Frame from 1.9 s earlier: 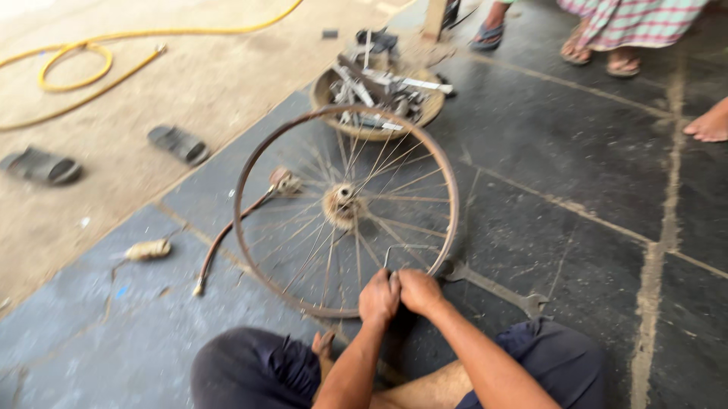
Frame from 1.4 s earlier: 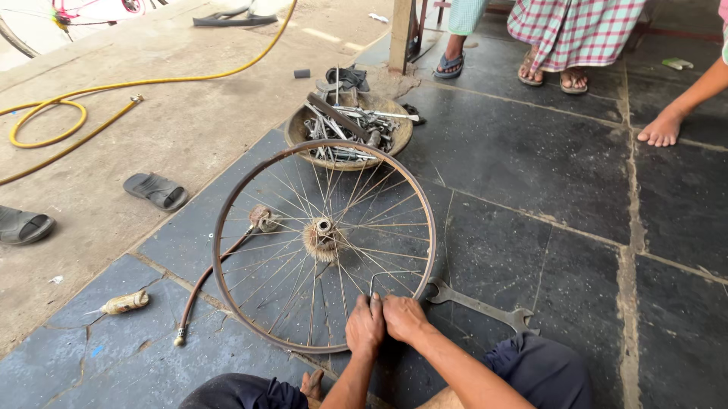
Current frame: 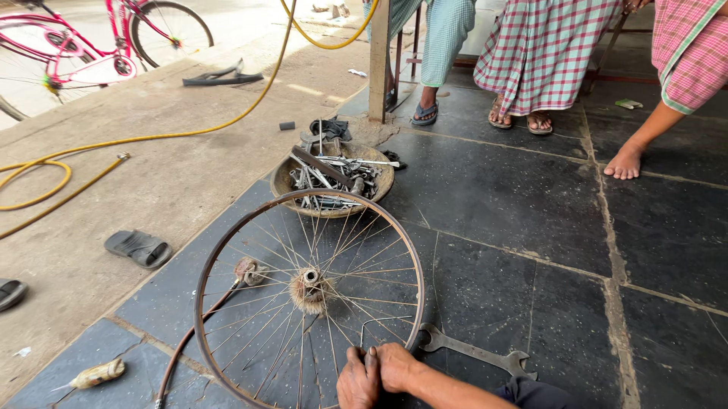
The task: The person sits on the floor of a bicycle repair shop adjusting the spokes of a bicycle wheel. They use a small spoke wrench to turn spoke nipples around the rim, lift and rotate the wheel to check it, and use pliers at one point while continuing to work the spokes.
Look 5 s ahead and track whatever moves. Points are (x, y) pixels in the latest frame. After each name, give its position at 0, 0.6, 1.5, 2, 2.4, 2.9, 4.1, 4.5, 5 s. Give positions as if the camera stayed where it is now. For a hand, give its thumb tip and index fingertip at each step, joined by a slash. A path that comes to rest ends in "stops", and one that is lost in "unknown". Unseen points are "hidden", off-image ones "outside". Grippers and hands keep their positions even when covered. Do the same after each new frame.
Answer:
rusty spoked bicycle wheel: (309, 293) (310, 292) (310, 291) (321, 287) (323, 285) (319, 292) stops
left hand: (372, 347)/(362, 352) (372, 350)/(357, 362) (373, 355)/(368, 359) (389, 356)/(379, 362) (389, 358)/(376, 360) (354, 349)/(333, 346) (378, 365)/(370, 342) (388, 386)/(373, 360) (392, 392)/(378, 365)
right hand: (372, 373)/(375, 370) (374, 351)/(368, 348) (369, 355)/(365, 353) (368, 359)/(365, 364) (375, 362)/(367, 359) (370, 350)/(368, 347) (384, 380)/(380, 379) (381, 370)/(379, 370) (387, 369)/(387, 365)

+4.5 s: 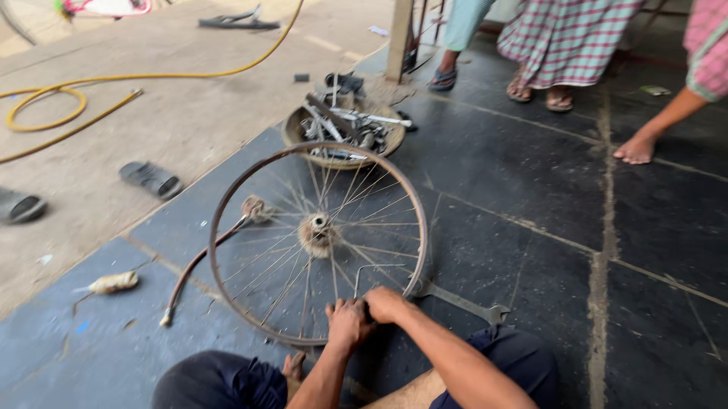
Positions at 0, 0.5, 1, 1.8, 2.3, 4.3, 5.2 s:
rusty spoked bicycle wheel: (318, 239) (321, 238) (324, 237) (318, 240) (315, 241) (307, 262) (309, 269)
left hand: (376, 324)/(365, 302) (379, 331)/(369, 307) (387, 329)/(370, 305) (385, 325)/(370, 305) (389, 331)/(365, 301) (390, 355)/(365, 316) (393, 360)/(368, 322)
right hand: (371, 310)/(370, 310) (377, 311)/(378, 308) (378, 312)/(383, 308) (378, 306)/(381, 304) (392, 257)/(396, 253) (387, 157)/(389, 147) (392, 139)/(397, 140)

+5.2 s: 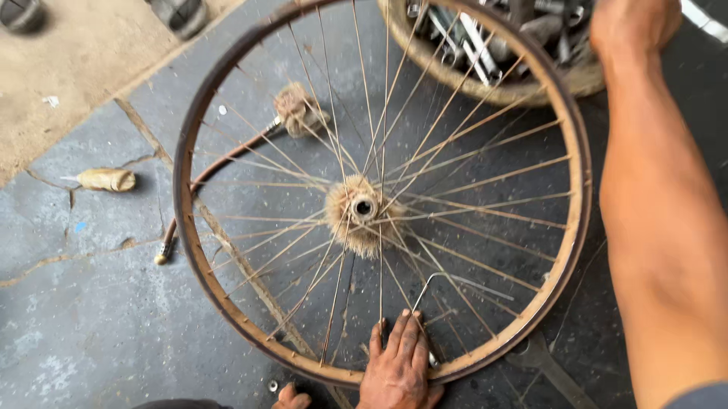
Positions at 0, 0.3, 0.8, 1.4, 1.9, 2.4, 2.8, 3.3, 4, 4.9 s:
rusty spoked bicycle wheel: (367, 210) (368, 204) (370, 188) (380, 187) (384, 189) (387, 196) (390, 199) (386, 181) stops
metal pliers: hidden (698, 71) (575, 325) (532, 402) outside outside (451, 394) (425, 370) outside (517, 371)
left hand: (436, 388)/(422, 325) (440, 378)/(421, 318) (447, 364)/(429, 311) (437, 302)/(435, 296) (408, 268)/(402, 259) (417, 275)/(409, 261) (423, 274)/(414, 260) (422, 264)/(421, 256) (428, 271)/(410, 244) (426, 269)/(399, 241)
right hand: outside outside (578, 375)/(587, 378) outside/(525, 398) outside outside outside (395, 381)/(391, 375) outside (546, 390)/(553, 362)

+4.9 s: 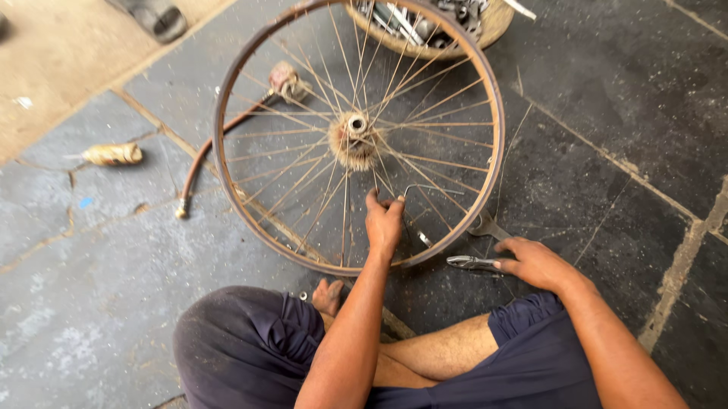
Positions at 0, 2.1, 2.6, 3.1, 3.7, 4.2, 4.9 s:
rusty spoked bicycle wheel: (356, 140) (422, 159) (435, 177) (456, 206) (494, 166) (474, 149) (468, 123)
small round spoke wrench: (423, 239) (301, 330) (308, 368) outside (402, 351) (404, 344) hidden
metal pliers: (478, 264) (477, 251) (470, 252) (504, 240) (443, 258) (429, 298) (429, 298)
left hand: (400, 199)/(373, 188) (234, 119)/(220, 95) unknown
right hand: (500, 266)/(499, 249) (489, 255)/(492, 237) (486, 265)/(486, 239) (504, 234)/(491, 236) (438, 285)/(427, 252) (413, 259)/(409, 229) (391, 225)/(390, 225)

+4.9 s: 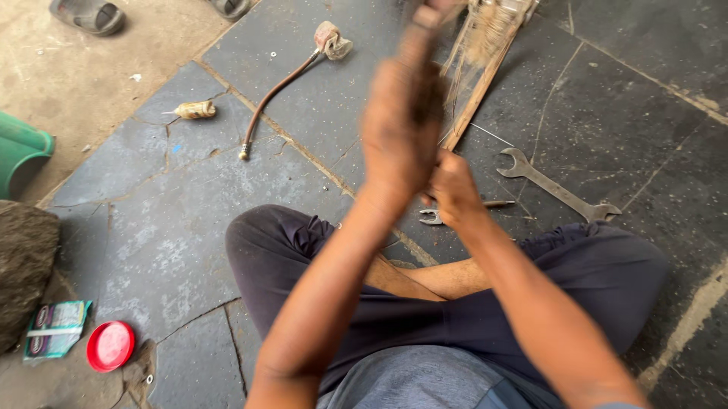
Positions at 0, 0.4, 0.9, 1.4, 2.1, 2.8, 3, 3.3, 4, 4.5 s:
rusty spoked bicycle wheel: (478, 40) (565, 59) (533, 85) (545, 90) (524, 81) (526, 112) (507, 108) (524, 107) (537, 111) (559, 114)
left hand: (441, 92)/(430, 42) (658, 256)/(710, 223) (474, 230)/(472, 184) (457, 247)/(447, 249) (458, 239)/(468, 241) (464, 271)/(472, 270) (469, 282)/(472, 282) (479, 282)/(502, 275) (540, 273)/(512, 137) (679, 263)/(711, 155)
right hand: (418, 163)/(419, 164) (538, 186)/(517, 182) (481, 227)/(466, 220) (459, 227)/(449, 224) (477, 211)/(463, 216) (476, 219)/(459, 203) (476, 225)/(462, 201) (485, 238)/(473, 206) (504, 249)/(475, 211) (541, 229)/(516, 206)

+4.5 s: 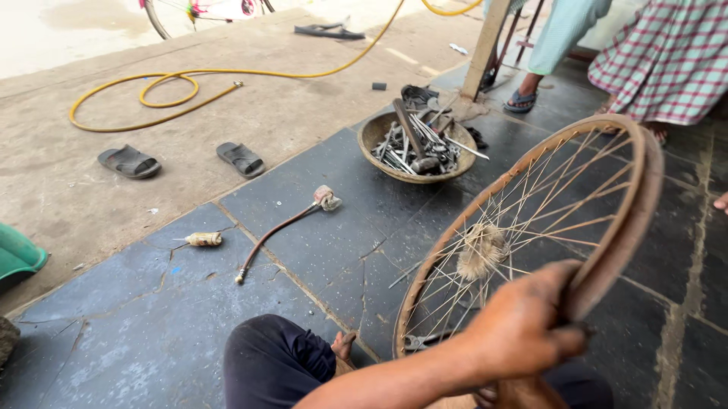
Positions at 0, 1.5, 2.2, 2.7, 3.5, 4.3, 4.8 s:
rusty spoked bicycle wheel: (491, 250) (465, 183) (481, 206) (486, 205) (498, 213) (479, 206) (438, 199)
left hand: (581, 341)/(576, 271) (511, 160)/(488, 134) (543, 169)/(513, 134) (546, 158)/(516, 123) (633, 187)/(599, 144) (541, 177)/(519, 132) (460, 124)/(458, 59)
right hand: (499, 344)/(477, 327) (477, 284)/(464, 265) (478, 260)/(458, 249) (492, 274)/(462, 253) (601, 252)/(571, 254) (494, 293)/(463, 268) (418, 284)/(410, 257)

